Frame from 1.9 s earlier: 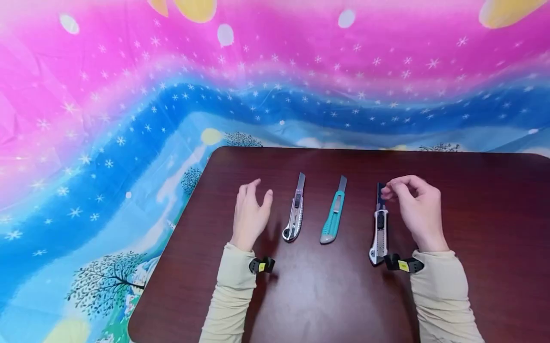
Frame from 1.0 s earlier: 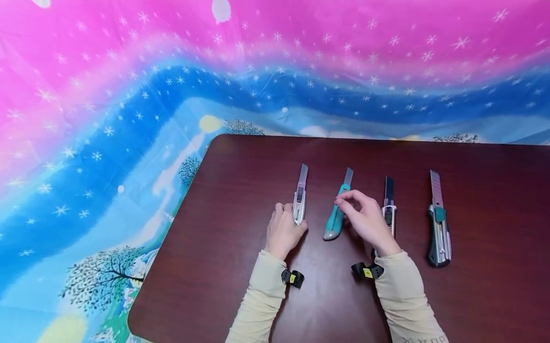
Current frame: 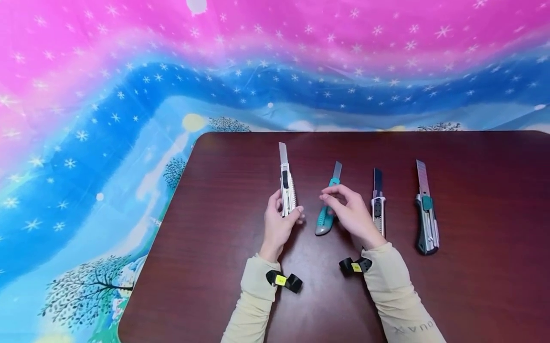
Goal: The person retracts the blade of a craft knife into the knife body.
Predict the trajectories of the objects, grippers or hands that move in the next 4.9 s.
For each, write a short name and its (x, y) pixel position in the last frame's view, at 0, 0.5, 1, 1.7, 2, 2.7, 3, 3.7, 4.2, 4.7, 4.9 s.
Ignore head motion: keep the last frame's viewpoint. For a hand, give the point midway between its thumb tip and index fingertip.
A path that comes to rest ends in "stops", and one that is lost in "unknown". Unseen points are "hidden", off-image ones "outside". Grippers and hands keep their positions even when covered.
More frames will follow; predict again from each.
silver metal craft knife with black slider: (287, 189) (297, 195) (302, 198) (303, 202) (304, 204) (299, 205) (298, 205) (297, 205) stops
left hand: (296, 198) (301, 202) (308, 202) (310, 201) (311, 202) (305, 198) stops
right hand: (326, 194) (309, 179) (304, 184) (304, 187) (304, 186) (298, 184) (297, 185) (295, 185) (294, 186) stops

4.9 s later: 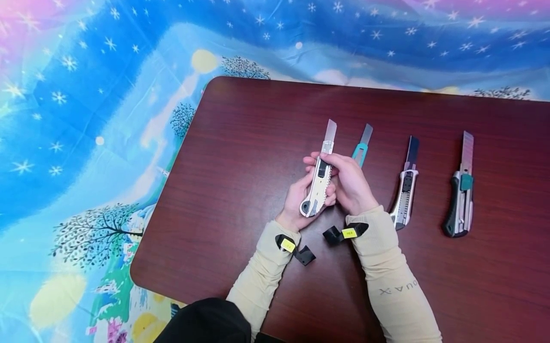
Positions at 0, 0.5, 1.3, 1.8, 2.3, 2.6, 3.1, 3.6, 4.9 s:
silver metal craft knife with black slider: (320, 176) (319, 176) (317, 175) (317, 171) (319, 167) (319, 168) (317, 170) (316, 170) (313, 164)
left hand: (329, 169) (327, 168) (324, 165) (324, 163) (326, 164) (325, 164) (323, 164) (321, 164) (318, 162)

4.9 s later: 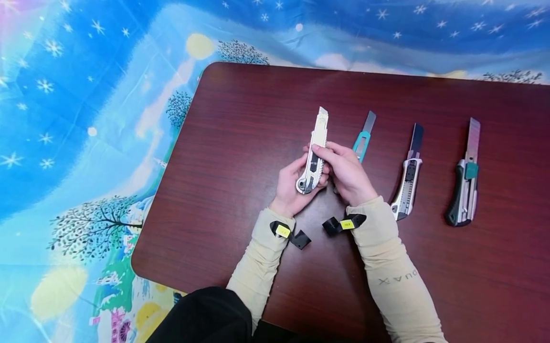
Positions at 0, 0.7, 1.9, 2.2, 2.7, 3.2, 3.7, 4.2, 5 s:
silver metal craft knife with black slider: (315, 155) (312, 154) (311, 155) (310, 155) (308, 154) (307, 154) (305, 152) stops
left hand: (320, 152) (316, 152) (315, 153) (315, 153) (314, 152) (313, 153) (309, 151) (308, 151) (302, 146)
right hand: (313, 146) (310, 149) (307, 147) (307, 148) (306, 149) (305, 148) (303, 149) (301, 150) (306, 148)

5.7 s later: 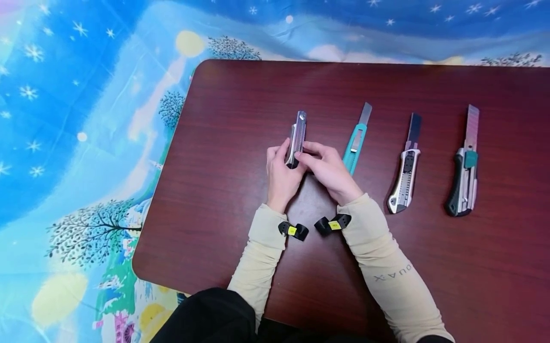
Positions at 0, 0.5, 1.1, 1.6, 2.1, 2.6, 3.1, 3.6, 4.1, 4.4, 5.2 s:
teal plastic craft knife: (355, 144) (355, 144) (355, 144) (355, 144) (354, 150) (349, 152) (347, 148) (351, 148) (346, 151) stops
left hand: (299, 147) (298, 148) (294, 149) (293, 142) (338, 164) (347, 173) (347, 170) (355, 173) (356, 179) (355, 177) (352, 173)
right hand: (300, 149) (298, 149) (295, 150) (321, 136) (371, 127) (363, 131) (354, 130) (349, 130) (341, 134) stops

